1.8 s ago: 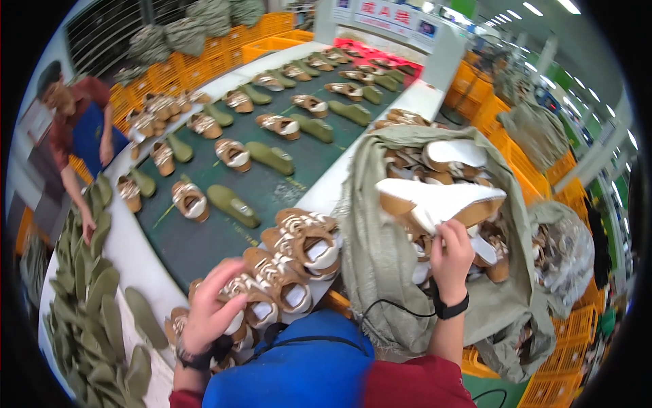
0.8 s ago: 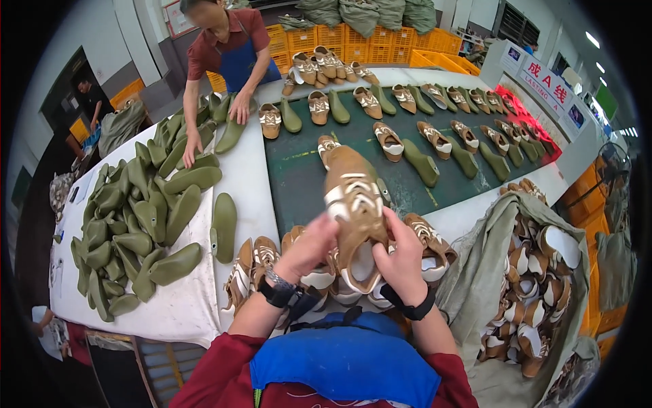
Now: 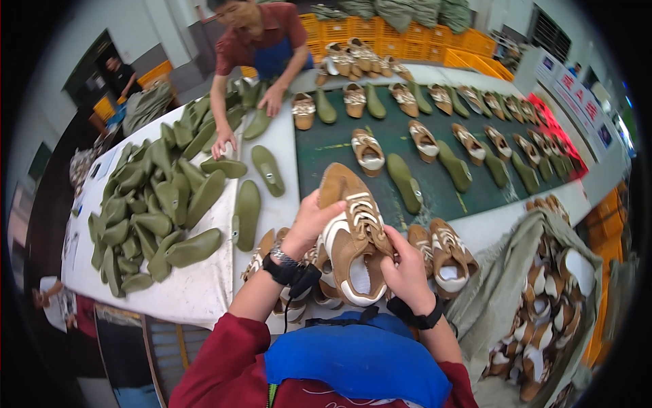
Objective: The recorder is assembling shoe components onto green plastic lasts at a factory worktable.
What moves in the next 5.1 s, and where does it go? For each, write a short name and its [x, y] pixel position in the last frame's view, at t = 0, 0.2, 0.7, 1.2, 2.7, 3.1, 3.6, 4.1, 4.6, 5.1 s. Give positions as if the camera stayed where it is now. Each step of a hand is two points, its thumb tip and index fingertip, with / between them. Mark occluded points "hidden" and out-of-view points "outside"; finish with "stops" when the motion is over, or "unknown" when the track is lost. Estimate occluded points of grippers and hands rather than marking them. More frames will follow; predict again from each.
brown sneaker upper with white stripes: [352, 233] [342, 227] [274, 146] [273, 86] stops
brown sneaker upper with white stripes: hidden hidden hidden hidden hidden hidden hidden [555, 358] [406, 273] [250, 164]
green plastic shoe last: [268, 169] [268, 169] [268, 169] [268, 170] [372, 187] stops
left hand: [345, 202]/[346, 190] [331, 204]/[328, 200] [269, 152]/[279, 154] [272, 180]/[262, 165] [399, 320]/[425, 296] [406, 337]/[430, 318] [394, 338]/[419, 321] [428, 325]/[449, 291] [392, 221]/[408, 221] [223, 151]/[240, 147]
right hand: [387, 257]/[386, 228] [383, 245]/[382, 218] [389, 243]/[392, 221] [396, 257]/[397, 240] [523, 389]/[532, 384] [477, 363]/[481, 357] [465, 348]/[468, 342] [511, 372]/[523, 374] [394, 333]/[388, 325] [427, 317]/[430, 307]

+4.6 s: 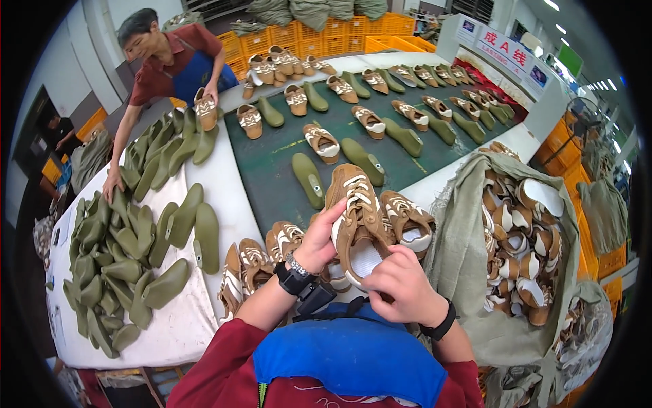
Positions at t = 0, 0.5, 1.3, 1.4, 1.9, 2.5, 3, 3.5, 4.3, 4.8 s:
brown sneaker upper with white stripes: [359, 224] [200, 185] [195, 170] [195, 170] [195, 170] [195, 170] [195, 170] [195, 170] [195, 170] hidden
brown sneaker upper with white stripes: hidden hidden hidden hidden hidden hidden hidden [543, 266] [427, 229] [337, 213]
left hand: [341, 198]/[357, 195] [173, 178]/[187, 172] [266, 387]/[291, 401] [254, 380]/[277, 391] outside outside outside outside [375, 287]/[390, 221] [330, 224]/[338, 206]
right hand: [375, 298]/[367, 291] [404, 278]/[402, 267] [460, 293]/[460, 295] [462, 294]/[461, 297] [458, 292]/[459, 293] [457, 294]/[459, 295] [458, 294]/[458, 293] [555, 286]/[557, 284] [470, 221]/[466, 211] [359, 240]/[366, 204]

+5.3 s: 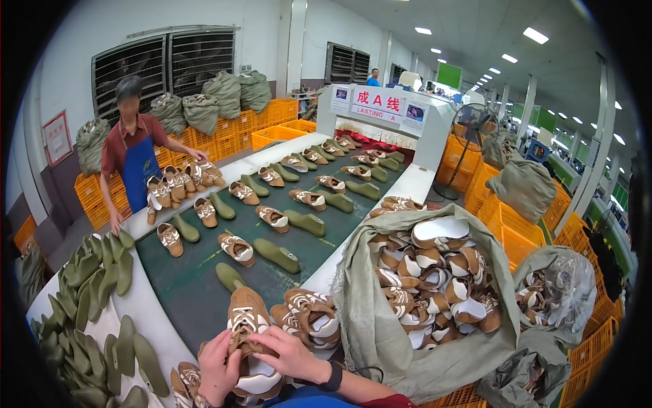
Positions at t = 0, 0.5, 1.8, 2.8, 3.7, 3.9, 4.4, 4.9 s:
brown sneaker upper with white stripes: [251, 342] [239, 341] [206, 282] [213, 270] stops
green plastic shoe last: [151, 364] [151, 364] [149, 363] [197, 314] [202, 308] stops
brown sneaker upper with white stripes: hidden hidden hidden hidden hidden hidden [439, 325] [314, 304]
left hand: [235, 353]/[231, 337] [221, 357]/[217, 346] [161, 377]/[142, 363] [200, 313]/[193, 310] [298, 372]/[300, 348] [296, 373]/[295, 349] [286, 384]/[287, 360] [256, 329]/[240, 300]
right hand: [260, 353]/[251, 334] [257, 343]/[254, 330] [219, 288]/[213, 284] [448, 287]/[441, 269] [398, 352]/[401, 350] [401, 349]/[404, 347] [435, 329]/[439, 317] [360, 318]/[353, 302]

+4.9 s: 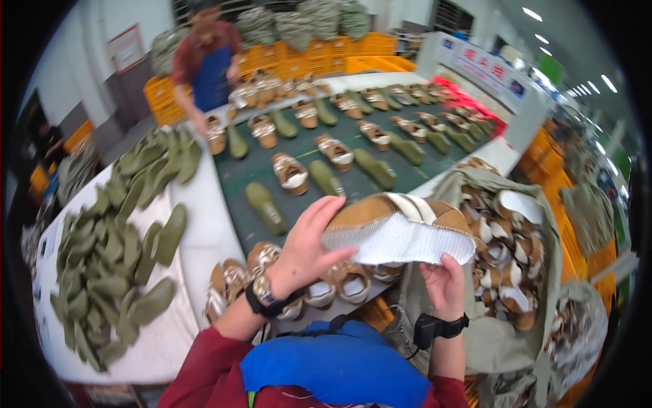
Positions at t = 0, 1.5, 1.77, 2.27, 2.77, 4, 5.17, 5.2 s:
brown sneaker upper with white stripes: [399, 230] [206, 194] stops
brown sneaker upper with white stripes: hidden hidden hidden hidden [509, 273] [185, 211] [184, 202] [184, 202]
brown sneaker upper with white stripes: hidden hidden hidden hidden hidden hidden [491, 264] [501, 251]
left hand: [345, 236]/[340, 199] [168, 221]/[173, 219] [248, 210]/[252, 205] [341, 288]/[352, 278] [363, 299]/[375, 288] [188, 226]/[194, 224] [249, 244]/[246, 233] [249, 246]/[246, 234]
right hand: [445, 257]/[442, 238] [483, 258]/[490, 246] [457, 311]/[460, 306] [444, 305]/[444, 300] [493, 285]/[496, 274] [469, 290]/[475, 278] [495, 267]/[497, 265] [499, 269]/[500, 267]

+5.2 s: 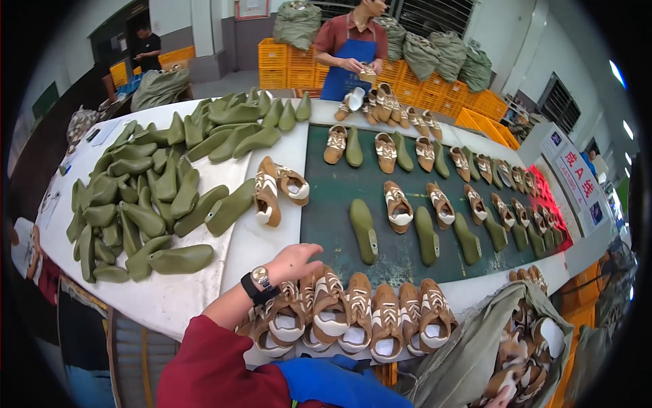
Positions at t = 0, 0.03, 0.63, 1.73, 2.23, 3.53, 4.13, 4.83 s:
brown sneaker upper with white stripes: [291, 185] [291, 185] [291, 185] [295, 182] [286, 165] [270, 162] stops
brown sneaker upper with white stripes: [503, 385] [518, 379] [390, 264] [233, 175] stops
left hand: [321, 266]/[323, 251] [321, 267]/[323, 253] [380, 303]/[379, 261] [306, 198]/[303, 184] [259, 167]/[272, 172] [310, 203]/[317, 186] [390, 369]/[403, 357] [416, 366]/[446, 332]
right hand: [503, 386]/[505, 385] [504, 389]/[506, 388] [402, 340]/[419, 315] [469, 350]/[474, 345] [460, 340]/[463, 334] outside/[437, 401] [441, 385]/[446, 376] [493, 376]/[499, 367]

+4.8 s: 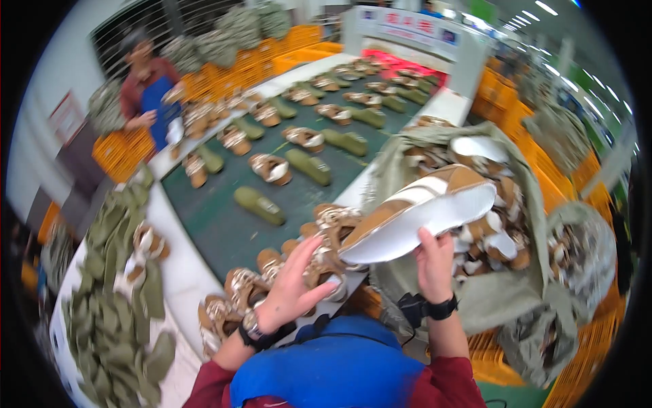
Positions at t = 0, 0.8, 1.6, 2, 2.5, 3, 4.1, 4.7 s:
brown sneaker upper with white stripes: [418, 214] [245, 239] [122, 253] stops
brown sneaker upper with white stripes: hidden hidden hidden hidden hidden [457, 262] [256, 250] [272, 255]
left hand: [331, 284]/[320, 239] [215, 266]/[186, 247] [148, 259]/[153, 254] [286, 295]/[293, 280] [314, 298]/[322, 282] [310, 299]/[317, 287] [245, 258]/[269, 249] [245, 257]/[250, 244]
right hand: [422, 230]/[423, 217] [271, 274]/[270, 257] [480, 202]/[482, 193] [466, 264]/[467, 258] [427, 272]/[426, 268] [471, 270]/[471, 258] [290, 284]/[288, 242] [288, 261]/[282, 241]

